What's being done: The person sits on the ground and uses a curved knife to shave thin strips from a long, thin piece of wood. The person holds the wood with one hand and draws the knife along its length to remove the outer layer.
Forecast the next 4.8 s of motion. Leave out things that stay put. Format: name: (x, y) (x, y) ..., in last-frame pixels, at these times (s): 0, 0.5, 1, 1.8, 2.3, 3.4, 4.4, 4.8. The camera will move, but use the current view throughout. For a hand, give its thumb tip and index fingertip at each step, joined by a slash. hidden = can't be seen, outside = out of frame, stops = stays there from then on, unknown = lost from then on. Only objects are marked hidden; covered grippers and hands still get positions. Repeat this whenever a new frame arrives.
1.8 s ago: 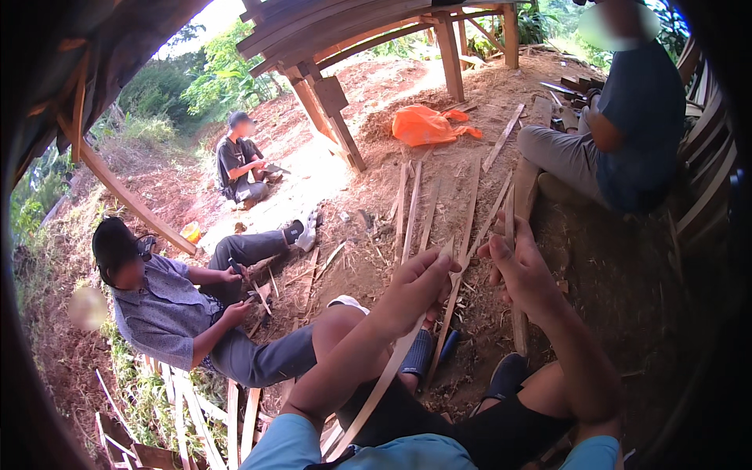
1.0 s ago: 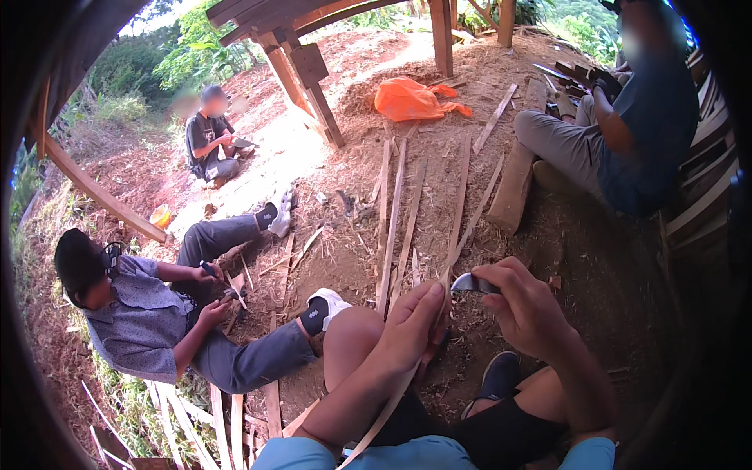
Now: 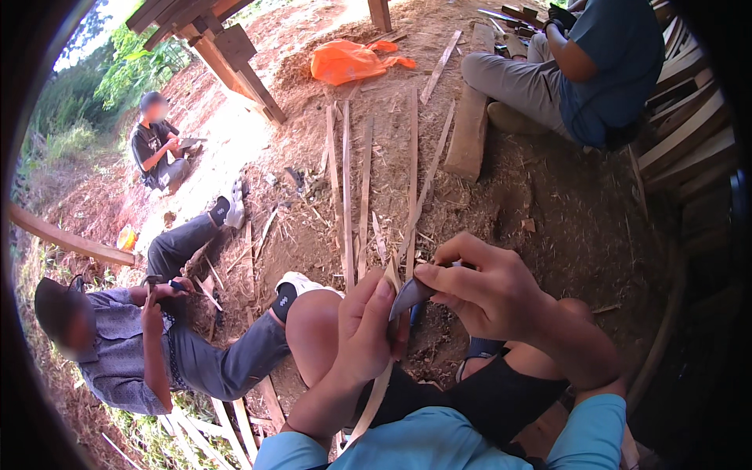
long thin wooden strip: (383, 376) (389, 376) (391, 379) (384, 376) (387, 379) (395, 384) (407, 374) (401, 373)
curved knife: (412, 294) (414, 291) (416, 302) (532, 206) (415, 304) (420, 313) (452, 267) (426, 306)
left hand: (377, 278)/(406, 293) (390, 276)/(409, 301) (382, 276)/(408, 290) (395, 285)/(419, 303) (388, 292)/(415, 282) (394, 293)/(416, 290) (416, 296)/(433, 301) (399, 288)/(425, 285)
right hand: (434, 300)/(422, 276) (442, 291)/(431, 267) (442, 304)/(431, 283) (526, 226)/(533, 199) (442, 313)/(431, 287) (442, 323)/(434, 297) (474, 274)/(470, 249) (450, 312)/(442, 288)

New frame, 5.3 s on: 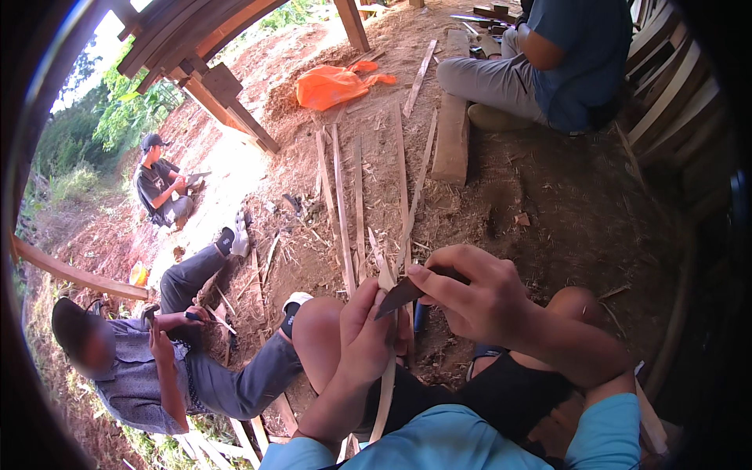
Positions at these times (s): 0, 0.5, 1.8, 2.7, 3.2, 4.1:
long thin wooden strip: (389, 370) (386, 372) (383, 377) (359, 386) (359, 376) (366, 402)
curved knife: (403, 293) (402, 301) (407, 305) (398, 318) (389, 307) (495, 178)
left hand: (381, 291)/(400, 288) (375, 289)/(400, 292) (384, 297)/(409, 296) (357, 313)/(381, 318) (360, 302)/(378, 315) (393, 310)/(406, 324)
right hand: (429, 294)/(418, 271) (427, 308)/(417, 284) (428, 310)/(415, 287) (420, 321)/(404, 298) (419, 319)/(392, 304) (492, 204)/(491, 181)

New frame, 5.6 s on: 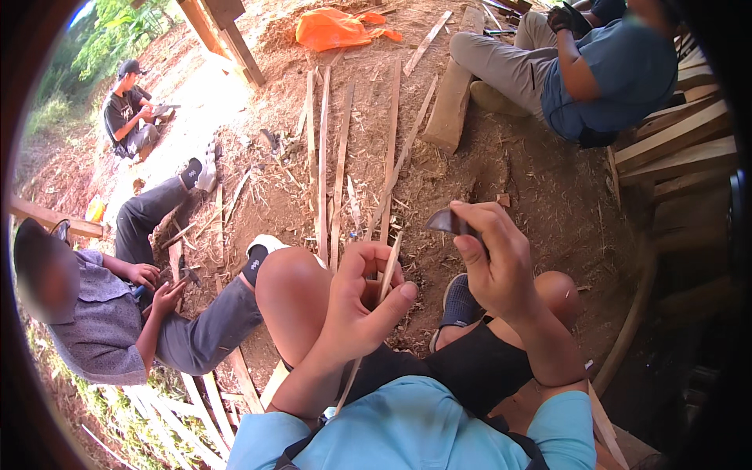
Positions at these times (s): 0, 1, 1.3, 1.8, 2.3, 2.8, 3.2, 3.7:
long thin wooden strip: (369, 329) (366, 351) (368, 354) (351, 350) (378, 349) (381, 344) (382, 350) (385, 349)
curved knife: (447, 221) (409, 277) (418, 256) (451, 248) (423, 277) (471, 242) (427, 277) (428, 283)
left hand: (404, 278)/(398, 258) (378, 272)/(395, 293) (379, 271)/(393, 293) (361, 270)/(381, 288) (391, 278)/(404, 296) (398, 274)/(414, 290) (393, 274)/(411, 292) (391, 282)/(410, 302)
right hand: (466, 230)/(466, 204) (431, 280)/(419, 260) (435, 259)/(428, 236) (463, 257)/(460, 227) (444, 276)/(435, 253) (492, 245)/(493, 209) (445, 286)/(441, 257) (442, 290)/(438, 264)

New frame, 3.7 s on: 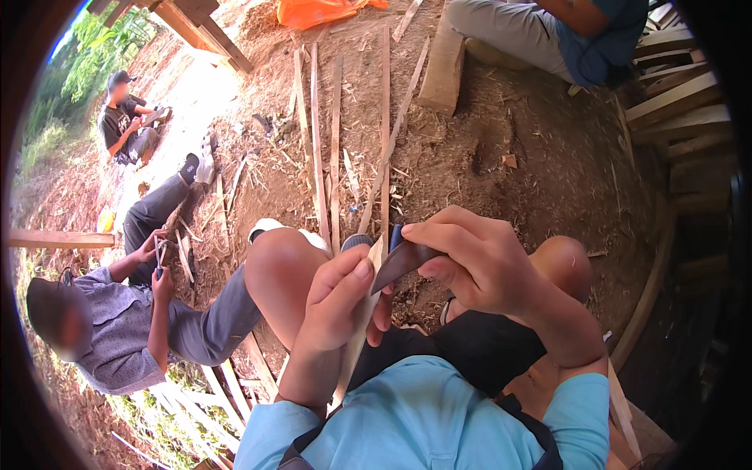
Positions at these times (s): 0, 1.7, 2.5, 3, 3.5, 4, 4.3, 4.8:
long thin wooden strip: (358, 335) (346, 323) (343, 323) (338, 340) (353, 329) (339, 349) (333, 351) (324, 362)
curved knife: (402, 260) (386, 247) (409, 193) (378, 251) (407, 223) (375, 265) (376, 229) (353, 264)
left hand: (360, 261)/(386, 282) (349, 266)/(377, 246) (358, 246)/(369, 245) (357, 259)/(369, 250) (371, 277)/(386, 276) (360, 276)/(365, 271) (352, 259)/(359, 255) (341, 276)/(351, 265)
right hand: (420, 267)/(411, 237) (414, 254)/(400, 228) (437, 211)/(427, 190) (408, 258)/(394, 239) (433, 233)/(423, 214) (411, 269)/(388, 255) (408, 236)/(386, 217) (387, 270)/(366, 253)

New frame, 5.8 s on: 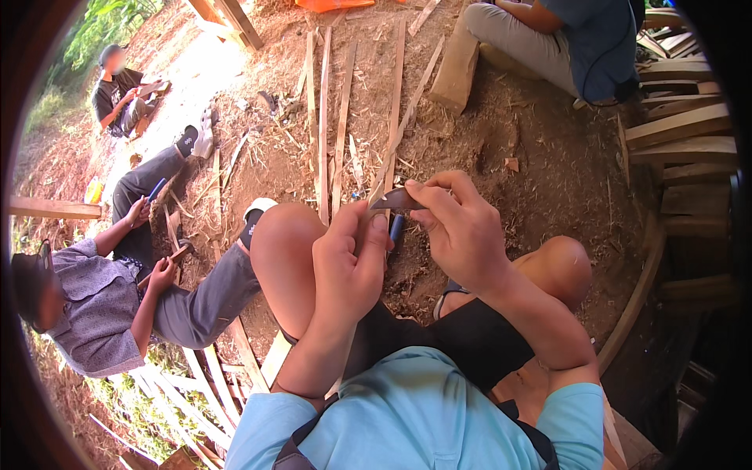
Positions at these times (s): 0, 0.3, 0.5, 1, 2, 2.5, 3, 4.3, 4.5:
long thin wooden strip: (353, 329) (358, 312) (357, 302) (362, 337) (374, 206) (373, 197) (377, 204) (394, 235) (397, 233)
curved knife: (397, 200) (398, 178) (402, 163) (433, 196) (438, 57) (435, 54) (433, 54) (436, 67) (437, 64)
left hand: (379, 219)/(378, 207) (377, 202)/(378, 198) (380, 186)/(381, 186) (408, 196)/(405, 208) (426, 31)/(425, 58) (424, 48)/(419, 62) (432, 63)/(430, 71) (426, 65)/(437, 73) (438, 70)/(450, 83)
right hand: (417, 213)/(412, 186) (420, 192)/(415, 170) (421, 178)/(419, 162) (454, 222)/(452, 190) (446, 91)/(441, 50) (454, 86)/(447, 52) (460, 79)/(452, 56) (469, 100)/(459, 67) (469, 93)/(460, 58)

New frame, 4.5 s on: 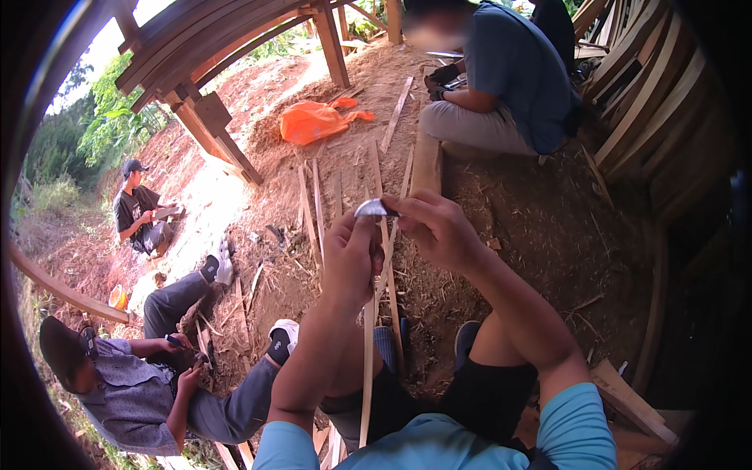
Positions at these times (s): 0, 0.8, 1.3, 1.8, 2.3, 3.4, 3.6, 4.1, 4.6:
long thin wooden strip: (369, 329) (365, 327) (361, 328) (360, 334) (353, 328) (364, 321) (375, 341) (369, 336) (364, 342)
curved knife: (376, 208) (383, 215) (387, 220) (383, 221) (372, 203) (371, 186) (458, 130) (386, 230) (380, 252)
left hand: (374, 216)/(385, 221) (367, 219)/(379, 224) (357, 221)/(369, 225) (357, 226)/(369, 236) (348, 211)/(359, 218) (370, 230)/(382, 238) (377, 237)/(388, 248) (365, 239)/(378, 243) (360, 247)/(373, 252)
right hand: (404, 221)/(390, 199) (411, 228)/(389, 207) (411, 234)/(397, 220) (413, 228)/(394, 215) (402, 214)/(387, 197) (414, 200)/(402, 178) (469, 147)/(467, 130) (400, 241)/(390, 216) (396, 262)/(385, 241)

